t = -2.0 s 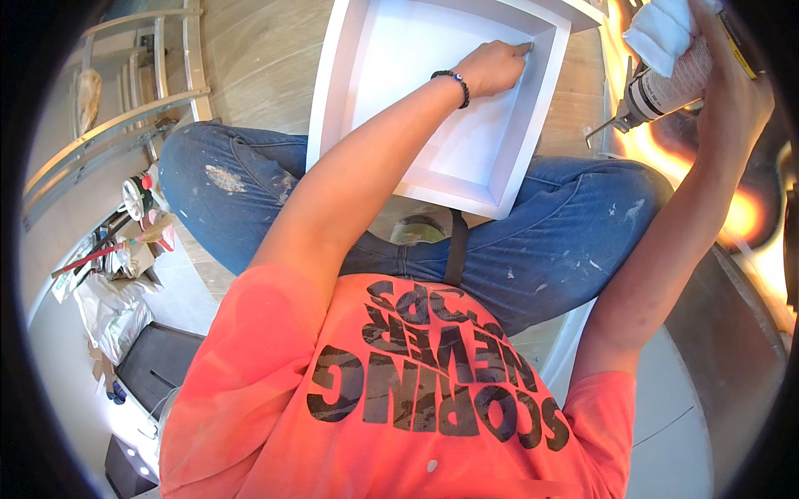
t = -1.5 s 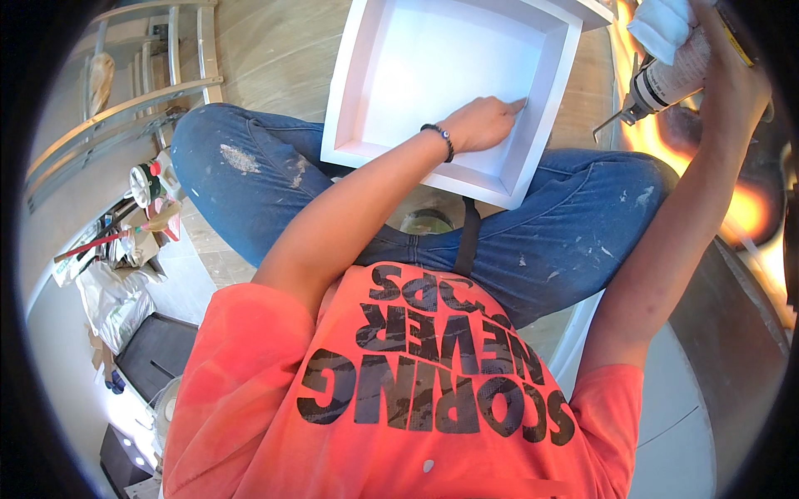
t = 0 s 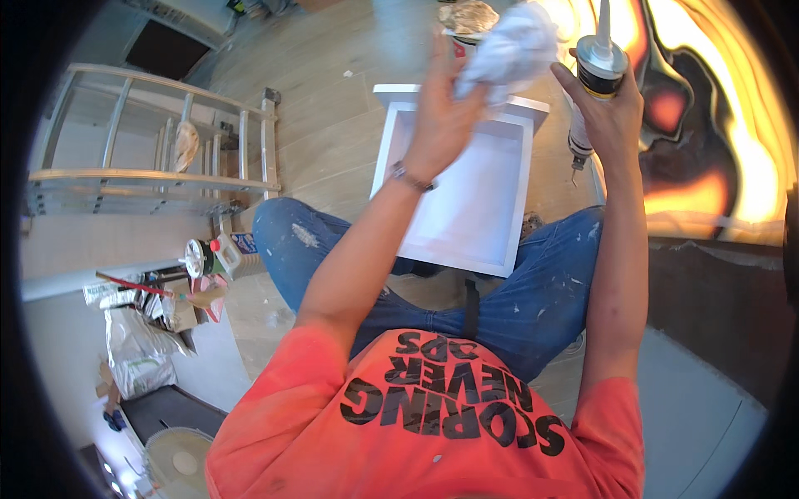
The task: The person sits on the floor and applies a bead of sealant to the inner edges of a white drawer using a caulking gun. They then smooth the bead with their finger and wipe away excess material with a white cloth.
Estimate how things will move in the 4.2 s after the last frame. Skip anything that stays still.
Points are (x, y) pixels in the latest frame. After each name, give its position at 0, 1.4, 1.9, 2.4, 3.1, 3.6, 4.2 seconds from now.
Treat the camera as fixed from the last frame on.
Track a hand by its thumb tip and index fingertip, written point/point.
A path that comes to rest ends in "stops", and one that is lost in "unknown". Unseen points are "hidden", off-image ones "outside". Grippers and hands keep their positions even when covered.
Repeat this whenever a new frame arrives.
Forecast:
caulking gun with sealant tube: (591, 100) hidden hidden hidden (210, 384) (120, 358) (101, 317)
white cloth: (509, 52) (445, 195) stops
left hand: (484, 95)/(440, 41) (516, 150)/(436, 43) (341, 174)/(251, 146) (351, 183)/(301, 142) (325, 170)/(317, 134) (297, 176)/(279, 141) (281, 179)/(266, 149)

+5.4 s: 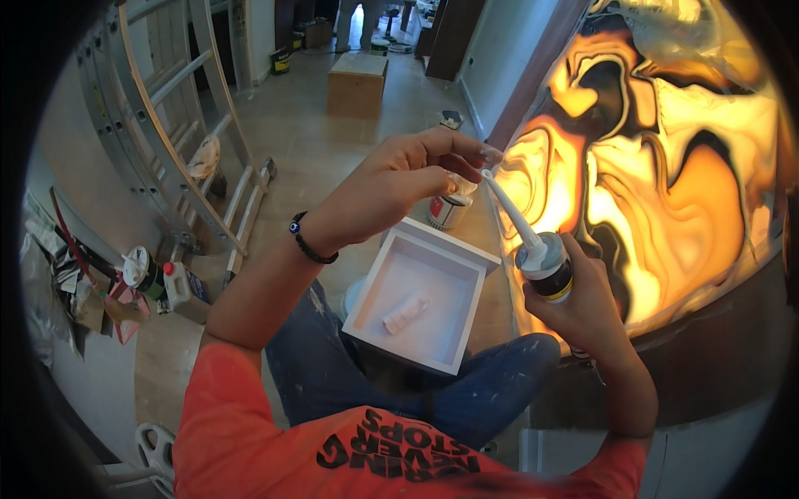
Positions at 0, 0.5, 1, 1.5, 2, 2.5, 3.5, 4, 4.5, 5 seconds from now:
caulking gun with sealant tube: (556, 284) (546, 282) (588, 228) (562, 249) (563, 254) (563, 256) (563, 254) (562, 255) (555, 248) (556, 246)
left hand: (449, 182)/(490, 159) (421, 188)/(466, 169) (374, 259)/(381, 242) (404, 267)/(396, 259) (403, 264)/(389, 254) (406, 258)/(390, 250) (404, 265)/(390, 257) (404, 256)/(394, 248) (407, 249)/(395, 240) (409, 257)/(397, 245)
right hand: (528, 290)/(542, 253) (525, 290)/(530, 250) (606, 180)/(617, 177) (564, 216)/(575, 218) (569, 219)/(578, 223) (569, 221)/(576, 225) (569, 219)/(579, 222) (568, 220)/(579, 220) (560, 212)/(570, 213) (561, 210)/(570, 211)

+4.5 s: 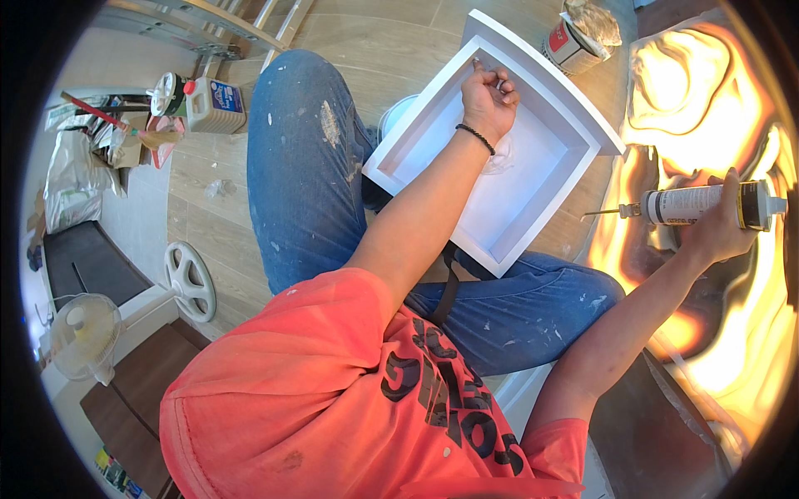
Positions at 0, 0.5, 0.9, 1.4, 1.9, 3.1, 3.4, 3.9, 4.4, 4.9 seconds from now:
left hand: (495, 74)/(482, 57) (494, 86)/(484, 65) (489, 89)/(475, 73) (497, 68)/(494, 63) (494, 46)/(512, 78) (493, 80)/(496, 83) (489, 84)/(478, 69) (495, 71)/(493, 63) (491, 60)/(503, 66) (497, 85)/(491, 70)

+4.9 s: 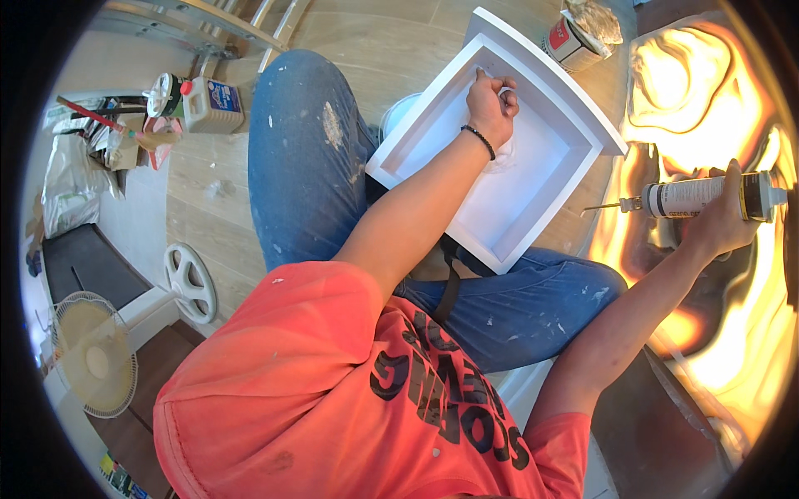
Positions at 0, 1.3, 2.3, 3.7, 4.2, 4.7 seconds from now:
caulking gun with sealant tube: (697, 197) (698, 196) (699, 195) (692, 190) (675, 208) (669, 211)
left hand: (498, 83)/(492, 67) (509, 57)/(511, 52) (511, 86)/(490, 72) (498, 26)/outside (419, 93)/(452, 84) (373, 95)/(410, 85)
right hand: (729, 162)/(735, 174) (729, 159)/(735, 170) (731, 159)/(738, 169) (727, 150)/(739, 159) (704, 166)/(703, 178) (702, 164)/(702, 174)

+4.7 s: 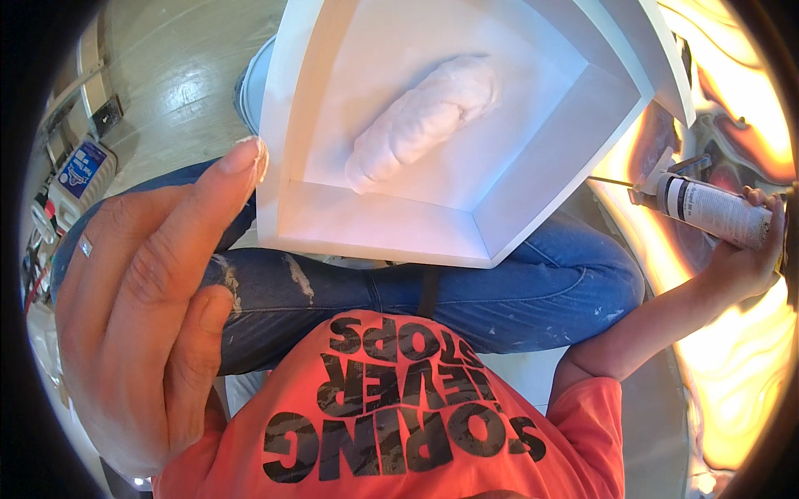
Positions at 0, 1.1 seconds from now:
white cloth: (422, 120) (505, 109)
left hand: (187, 303)/(222, 167) (538, 92)/(547, 39)
right hand: (773, 201)/(766, 199) (771, 220)/(769, 210)

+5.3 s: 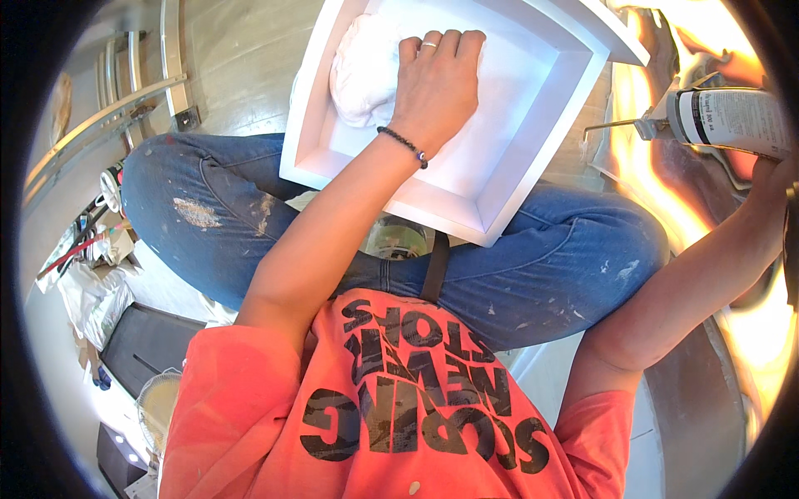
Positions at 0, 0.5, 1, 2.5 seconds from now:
caulking gun with sealant tube: hidden (742, 113) hidden (713, 442)
white cloth: (372, 72) (436, 99) stops
white drawer: (447, 102) (447, 102) (447, 102) (455, 40)
left hand: (475, 65)/(487, 40) (448, 58)/outside (460, 74)/outside (343, 55)/(293, 5)

